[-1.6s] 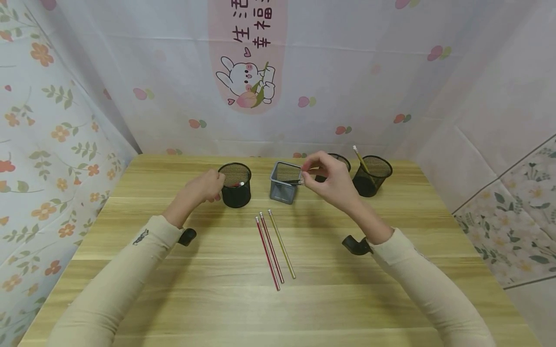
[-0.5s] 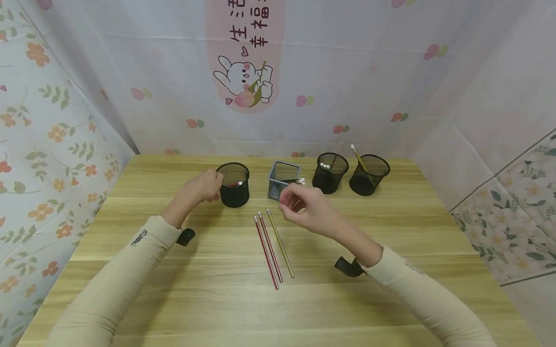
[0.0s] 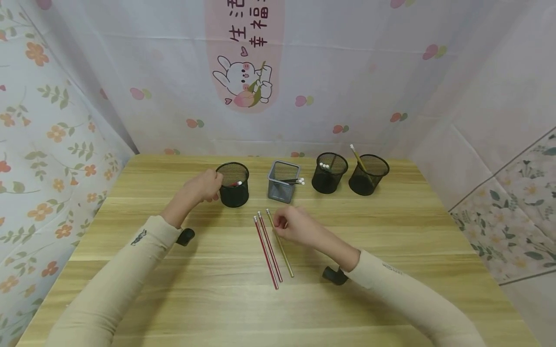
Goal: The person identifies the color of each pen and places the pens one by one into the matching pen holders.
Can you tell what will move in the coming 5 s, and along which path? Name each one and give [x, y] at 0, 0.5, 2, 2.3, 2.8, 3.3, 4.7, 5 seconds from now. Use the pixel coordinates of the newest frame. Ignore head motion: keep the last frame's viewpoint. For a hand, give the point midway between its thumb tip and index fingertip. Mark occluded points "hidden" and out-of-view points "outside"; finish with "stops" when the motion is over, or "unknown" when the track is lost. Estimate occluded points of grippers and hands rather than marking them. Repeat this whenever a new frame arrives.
yellow pencil with white eraser: [280, 243] [279, 243] [298, 240] [303, 240] [307, 235] [314, 224] [358, 168] [372, 154]
right hand: [278, 230] [277, 230] [291, 231] [295, 232] [300, 229] [311, 222] [363, 164] [377, 149]

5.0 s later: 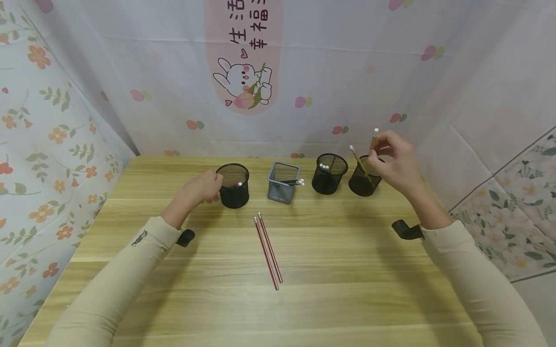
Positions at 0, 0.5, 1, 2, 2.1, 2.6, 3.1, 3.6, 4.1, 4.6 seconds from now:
yellow pencil with white eraser: [372, 154] [373, 161] [369, 166] [362, 165] stops
right hand: [377, 150] [381, 153] [374, 161] [366, 167] [363, 168] [346, 181] [326, 203] [308, 224] [294, 230] [278, 235]

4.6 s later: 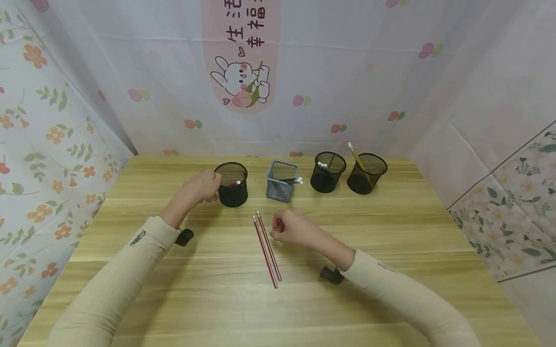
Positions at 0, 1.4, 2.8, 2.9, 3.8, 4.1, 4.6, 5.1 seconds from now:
red pencil with white eraser: [269, 246] [280, 245] [268, 191] [266, 186] [257, 167] [246, 175] [240, 180] [236, 184]
right hand: [277, 233] [279, 240] [271, 193] [270, 188] [261, 166] [253, 173] [245, 180] [244, 183]

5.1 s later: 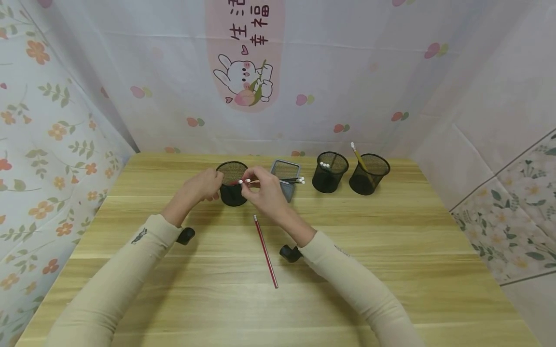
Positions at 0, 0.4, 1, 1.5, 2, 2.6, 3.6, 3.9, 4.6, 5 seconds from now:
red pencil with white eraser: [266, 252] [266, 252] [266, 252] [266, 252] [266, 252] [265, 251] [266, 251] [265, 247] [267, 225] [270, 207]
right hand: [246, 183] [251, 189] [255, 205] [259, 223] [264, 240] [262, 242] [264, 242] [264, 238] [266, 216] [269, 203]

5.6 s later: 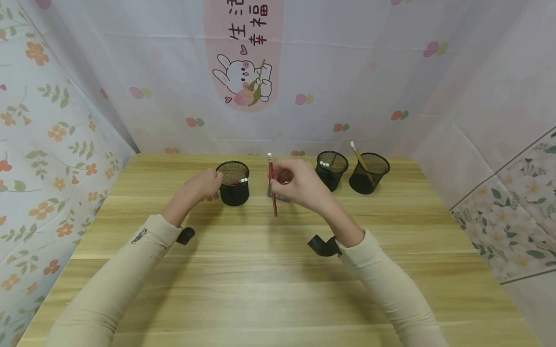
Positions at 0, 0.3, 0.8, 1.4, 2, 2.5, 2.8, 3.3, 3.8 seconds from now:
red pencil with white eraser: [273, 184] [276, 173] [283, 157] [283, 147] [264, 155] [245, 177] [242, 177] [241, 180] [238, 181]
right hand: [274, 184] [276, 171] [283, 154] [285, 147] [269, 155] [249, 176] [246, 177] [246, 180] [253, 189]

